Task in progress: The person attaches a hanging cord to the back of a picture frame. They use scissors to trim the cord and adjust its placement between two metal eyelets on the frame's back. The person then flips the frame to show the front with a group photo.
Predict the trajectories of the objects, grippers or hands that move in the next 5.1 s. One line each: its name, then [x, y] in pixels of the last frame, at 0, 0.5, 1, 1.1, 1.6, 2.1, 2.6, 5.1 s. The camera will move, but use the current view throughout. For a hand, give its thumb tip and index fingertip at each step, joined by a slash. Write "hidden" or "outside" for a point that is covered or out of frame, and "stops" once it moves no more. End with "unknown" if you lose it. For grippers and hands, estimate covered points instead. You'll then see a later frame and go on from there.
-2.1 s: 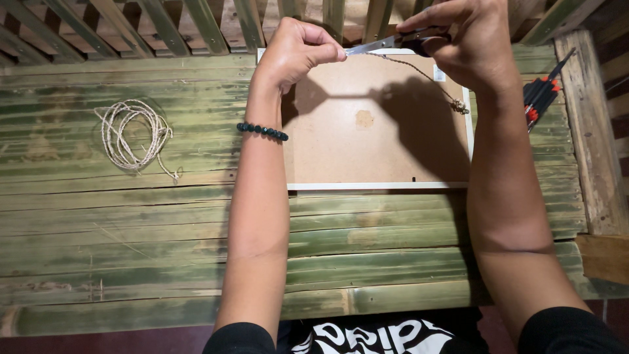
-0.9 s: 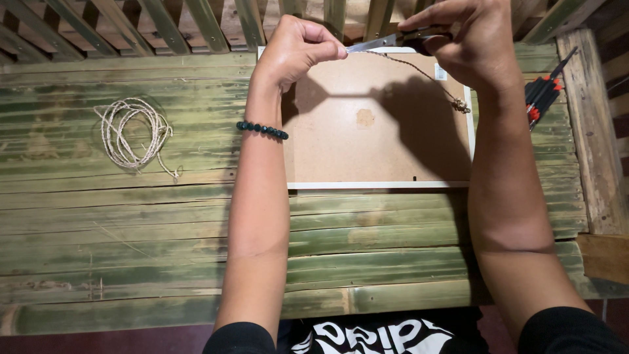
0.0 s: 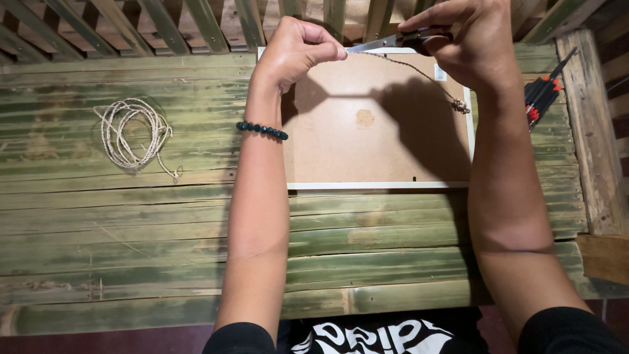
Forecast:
black-handled scissors: [399, 38] [406, 23] [465, 2] [464, 1] [461, 8] [403, 26] [403, 24] hidden
twisted hanging cord: [378, 55] [376, 54] [374, 52] [375, 52] [374, 50] [371, 45] [370, 44] [376, 44]
left hand: [341, 54]/[341, 51] [342, 52]/[341, 50] [339, 51]/[341, 53] [340, 54]/[341, 53] [340, 50]/[340, 51] [352, 46]/[349, 49] [351, 36]/[352, 51] [355, 35]/[352, 26]
right hand: [431, 40]/[407, 27] [437, 27]/[429, 19] outside outside outside [399, 35]/[395, 6] [401, 39]/[397, 8] unknown

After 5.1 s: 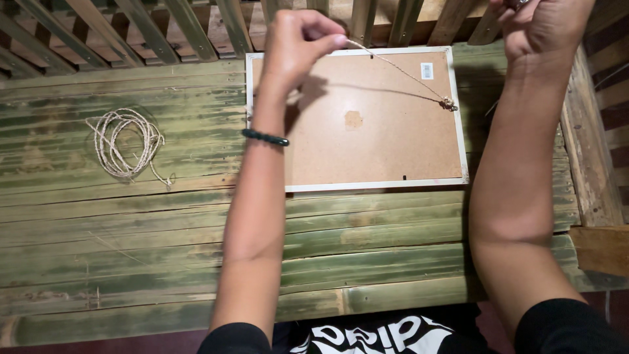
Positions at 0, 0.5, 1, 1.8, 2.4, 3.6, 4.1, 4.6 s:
twisted hanging cord: [362, 47] [355, 53] [349, 56] [345, 64] stops
left hand: [341, 39]/[338, 31] [321, 37]/[321, 23] [306, 52]/[315, 39] [285, 72]/[292, 57] [277, 81]/[288, 58] [279, 81]/[287, 58] [281, 74]/[287, 57] [280, 82]/[285, 59]

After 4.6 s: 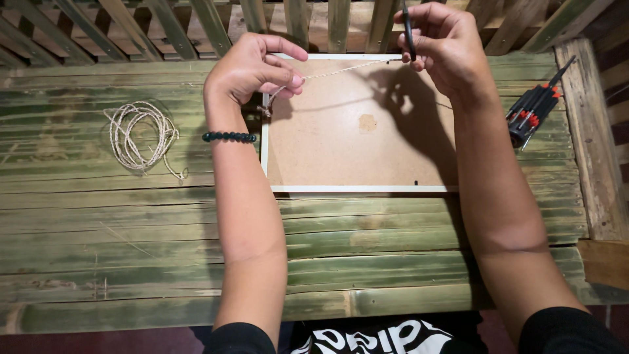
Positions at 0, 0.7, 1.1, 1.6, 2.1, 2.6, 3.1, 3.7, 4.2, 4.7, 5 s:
black-handled scissors: [408, 29] [354, 81] [353, 84] [353, 82] [354, 83] [363, 65] [385, 41] [437, 29] [484, 18] [509, 13] [509, 13]
twisted hanging cord: [363, 65] [366, 78] [362, 85] [361, 83] [363, 81] [365, 64] [363, 54] [367, 60] [370, 71] stops
left hand: [296, 80]/[302, 57] [304, 93]/[311, 69] [303, 94]/[313, 70] [304, 95]/[314, 72] [303, 93]/[313, 71] [303, 87]/[310, 65] [300, 65]/[308, 48] [300, 62]/[306, 51] [235, 14]/[240, 14] [282, 70]/[280, 40] [317, 103]/[322, 85]
right hand: [406, 39]/[401, 18] [381, 89]/[358, 64] [384, 87]/[359, 66] [385, 84]/[360, 64] [387, 85]/[360, 64] [385, 70]/[369, 52] [390, 60]/[384, 30] [434, 35]/[434, 14] [485, 10]/outside [511, 7]/outside [513, 5]/outside

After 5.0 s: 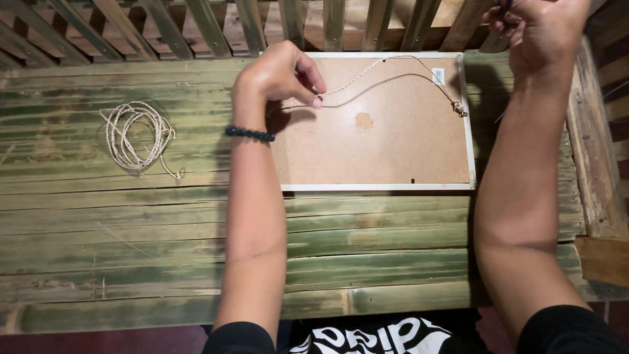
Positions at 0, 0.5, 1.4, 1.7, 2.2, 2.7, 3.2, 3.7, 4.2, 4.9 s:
black-handled scissors: [503, 10] [501, 10] [463, 16] [456, 16] [438, 20] [323, 90] [316, 99] [363, 67] [339, 102] [334, 105]
white picture frame: [365, 121] [365, 121] [365, 121] [365, 121] [375, 125] [378, 126] [377, 126] [382, 128] [398, 131] [397, 131]
twisted hanging cord: [367, 69] [368, 86] [368, 86] [368, 86] [372, 88] [397, 128] stops
left hand: [313, 102]/[318, 83] [260, 70]/[259, 56] [213, 33]/[219, 35] [255, 67]/[247, 55] [272, 109]/[270, 103] [266, 100]/[274, 86] [270, 86]/[276, 70] [277, 80]/[277, 64] [291, 79]/[291, 66] [291, 77]/[291, 63]
right hand: [507, 1]/outside [505, 2]/outside [457, 12]/outside [452, 18]/outside [438, 24]/outside [350, 98]/[325, 80] [338, 102]/[317, 90] [383, 85]/[365, 61] [370, 110]/[343, 92] [360, 109]/[336, 97]

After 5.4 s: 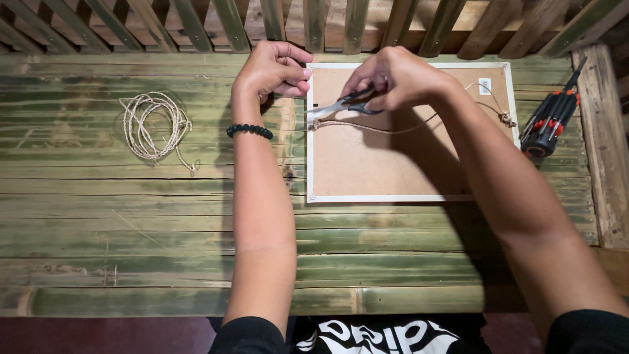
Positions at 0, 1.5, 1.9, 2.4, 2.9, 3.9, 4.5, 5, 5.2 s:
black-handled scissors: [345, 103] [356, 101] [365, 117] [361, 118] [356, 117] [357, 114] [362, 105] [388, 75] [447, 33]
twisted hanging cord: [417, 126] [417, 126] [417, 126] [473, 106] [468, 108] [388, 137] [406, 136] [414, 127] [414, 127]
left hand: [307, 73]/[307, 60] [307, 73]/[307, 61] [313, 92]/[314, 83] [308, 117]/[309, 118] [308, 117]/[311, 117] [309, 116]/[311, 117] [309, 115]/[311, 114] [306, 69]/[300, 57] [308, 72]/[301, 62]
right hand: [374, 110]/[348, 95] [383, 107]/[358, 87] [390, 124]/[371, 109] [387, 130]/[372, 111] [382, 125]/[367, 111] [384, 111]/[366, 106] [382, 116]/[369, 98] [393, 89]/[387, 63] [450, 60]/[463, 32]

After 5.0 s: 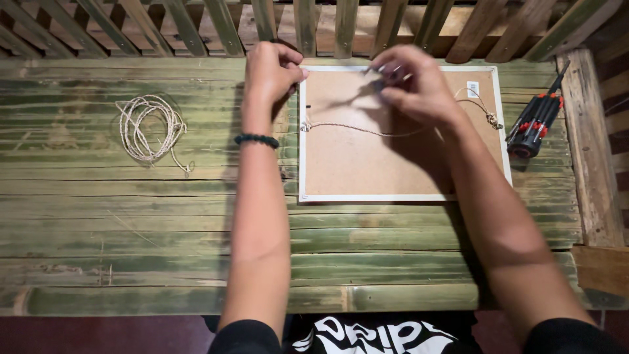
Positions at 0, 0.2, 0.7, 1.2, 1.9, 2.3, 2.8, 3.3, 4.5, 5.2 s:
black-handled scissors: [385, 77] [444, 36] [458, 47] outside outside [370, 64] [344, 82] stops
white picture frame: [403, 133] [404, 132] [408, 124] [407, 62] [407, 72] stops
twisted hanging cord: [409, 133] [409, 133] [409, 133] [409, 133] [409, 133] [386, 98] [457, 85] [455, 87] [459, 91] [453, 95]
left hand: [305, 71]/[298, 58] [306, 73]/[299, 63] [315, 69]/[312, 60] outside [283, 15]/[278, 5] [292, 71]/[290, 57] [288, 64]/[289, 66] [288, 65]/[288, 67] [293, 75]/[293, 66] [295, 73]/[294, 64]
right hand: [391, 90]/[384, 65] [447, 62]/[459, 35] [463, 67]/[469, 39] outside outside [388, 71]/[381, 58] [366, 96]/[356, 77] [368, 93]/[358, 81] [373, 96]/[363, 72] [373, 90]/[357, 72]

